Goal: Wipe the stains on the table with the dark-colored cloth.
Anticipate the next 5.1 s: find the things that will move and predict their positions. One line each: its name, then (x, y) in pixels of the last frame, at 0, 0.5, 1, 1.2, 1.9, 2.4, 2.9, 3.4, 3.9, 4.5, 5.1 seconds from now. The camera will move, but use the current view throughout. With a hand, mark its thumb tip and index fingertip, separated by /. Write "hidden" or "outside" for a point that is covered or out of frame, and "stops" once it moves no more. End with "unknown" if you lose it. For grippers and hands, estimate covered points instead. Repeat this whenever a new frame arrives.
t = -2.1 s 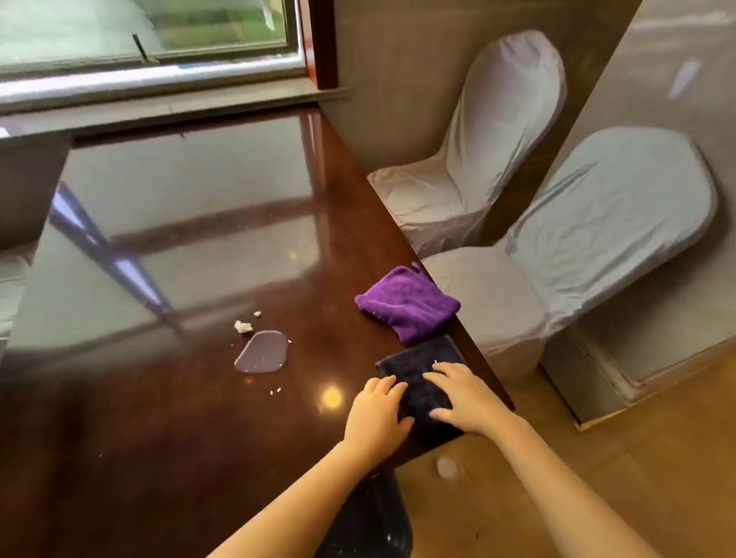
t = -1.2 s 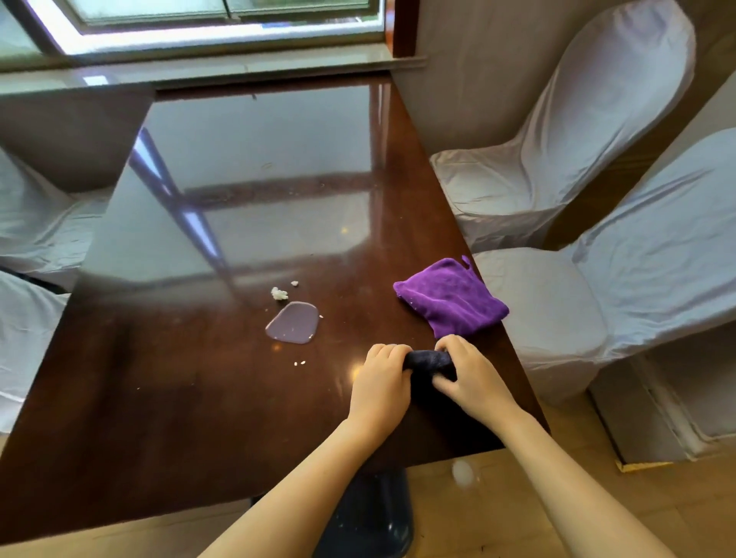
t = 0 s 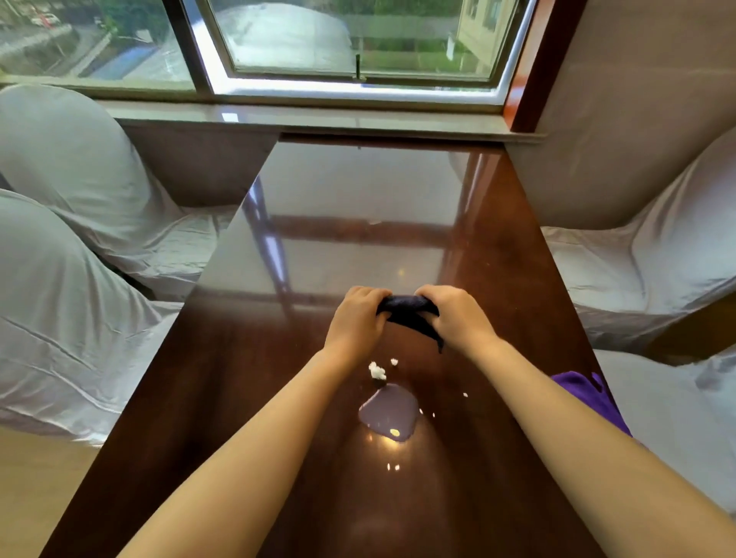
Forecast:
dark navy cloth: (409, 312) (394, 343) (385, 351) (381, 367) (375, 467) (455, 392) (417, 491) (420, 478) (349, 551) outside outside
left hand: (383, 307)/(385, 290) (321, 377)/(326, 352) (302, 420)/(290, 391) (302, 423)/(290, 393) (292, 456)/(280, 421) (291, 479)/(276, 442) stops
right hand: (423, 311)/(418, 302) (395, 364)/(399, 338) (371, 365)/(367, 335) (366, 381)/(359, 353) (366, 477)/(359, 462) (461, 386)/(458, 377) (408, 518)/(416, 490) (429, 498)/(426, 471) outside/(345, 544) outside outside

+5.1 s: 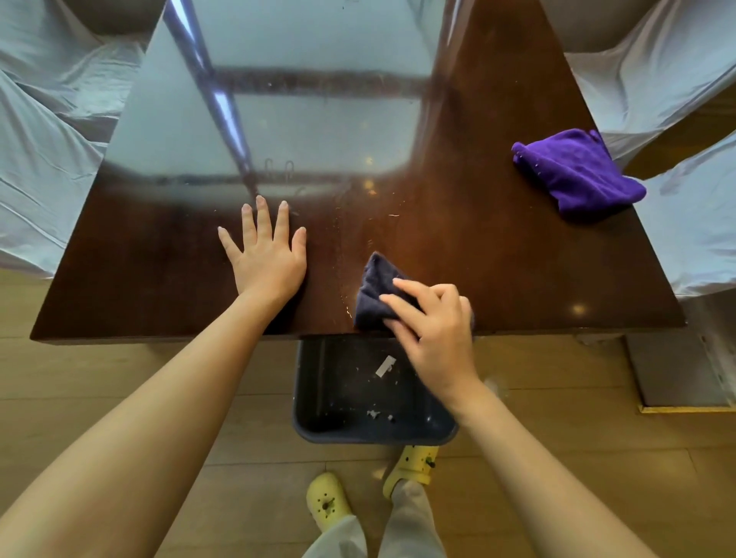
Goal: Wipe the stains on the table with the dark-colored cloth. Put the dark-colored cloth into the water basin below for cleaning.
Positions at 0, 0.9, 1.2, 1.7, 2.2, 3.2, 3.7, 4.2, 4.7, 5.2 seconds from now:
dark navy cloth: (389, 296) (395, 339) (416, 311) (386, 372) (356, 395) (364, 378) (366, 374) (372, 386) (373, 381) (375, 388)
left hand: (299, 230)/(280, 202) (382, 276)/(392, 245) (412, 303)/(416, 277) (372, 385)/(370, 367) (355, 375)/(354, 378) (348, 364)/(364, 376) (357, 362)/(363, 369) (360, 371)/(362, 371) (366, 374)/(367, 374) (353, 382)/(356, 379)
right hand: (389, 316)/(388, 292) (409, 343)/(394, 318) (425, 301)/(404, 277) (400, 373)/(392, 353) (405, 370)/(397, 357) (398, 373)/(383, 358) (408, 367)/(400, 369) (387, 388)/(383, 380) (392, 363)/(390, 352) (409, 371)/(410, 360)

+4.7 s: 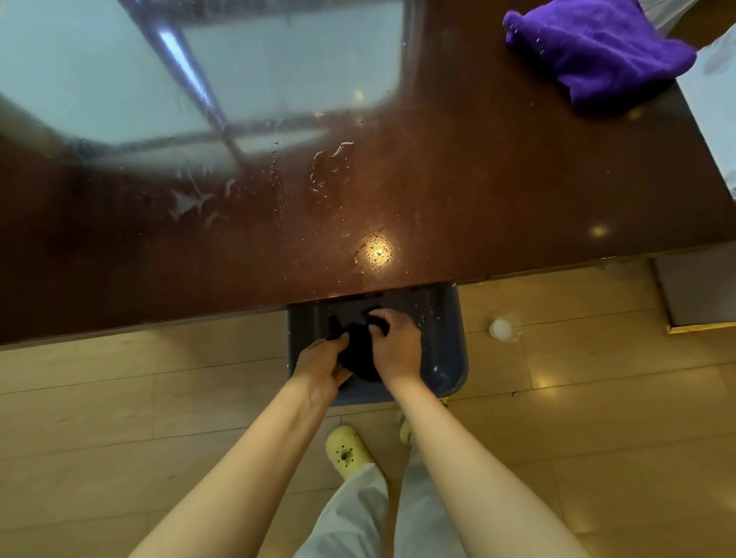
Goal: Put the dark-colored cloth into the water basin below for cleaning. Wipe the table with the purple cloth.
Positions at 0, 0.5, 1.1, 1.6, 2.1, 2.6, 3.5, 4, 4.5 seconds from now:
dark navy cloth: (359, 345) (364, 351) (360, 356) (365, 354) (365, 350) (374, 361) outside (670, 148) (648, 168)
left hand: (350, 338)/(352, 337) (338, 348)/(342, 343) (334, 350)/(333, 344) (345, 350)/(345, 346) (339, 353)/(337, 349) (337, 356)/(332, 344) outside (650, 127)/(637, 76) (638, 83)/(612, 57)
right hand: (377, 324)/(375, 311) (399, 329)/(400, 316) (389, 338)/(394, 328) (388, 332)/(390, 320) (391, 331)/(394, 321) (405, 342)/(409, 328) outside outside (709, 76)/(714, 32)

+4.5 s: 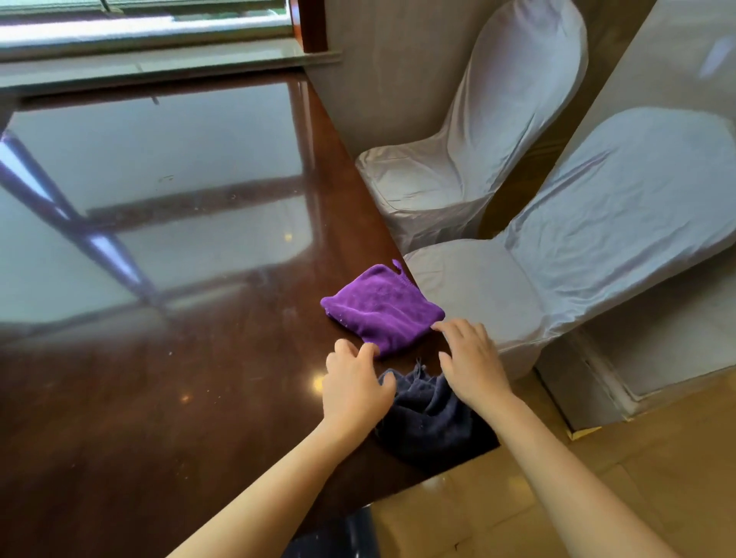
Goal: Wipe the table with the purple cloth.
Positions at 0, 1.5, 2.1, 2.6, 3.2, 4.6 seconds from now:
purple cloth: (383, 308) (284, 324) (237, 289) (188, 385) (241, 424) (286, 353)
left hand: (391, 368)/(378, 345) (55, 405)/(44, 380) (35, 428)/(1, 409) (32, 426)/(4, 407) (34, 428)/(3, 410) (40, 473)/(5, 454)
right hand: (439, 347)/(434, 320) (237, 353)/(244, 308) (182, 302)/(194, 272) (124, 426)/(128, 381) (189, 458)/(184, 418) (233, 370)/(244, 332)

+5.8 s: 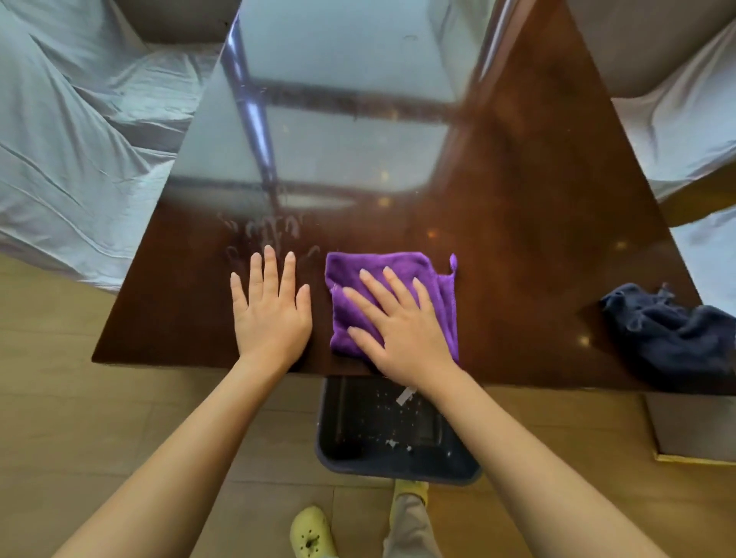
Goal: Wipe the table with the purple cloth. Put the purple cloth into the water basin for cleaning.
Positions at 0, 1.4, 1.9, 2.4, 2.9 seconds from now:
purple cloth: (391, 306) (422, 468) (591, 375) outside (654, 217)
left hand: (302, 286)/(285, 251) (451, 485)/(455, 409) (567, 363)/(573, 348) (722, 184)/(718, 169) (631, 237)/(623, 225)
right hand: (350, 325)/(347, 284) (420, 449)/(413, 407) (591, 380)/(586, 353) outside (644, 248)/(644, 217)

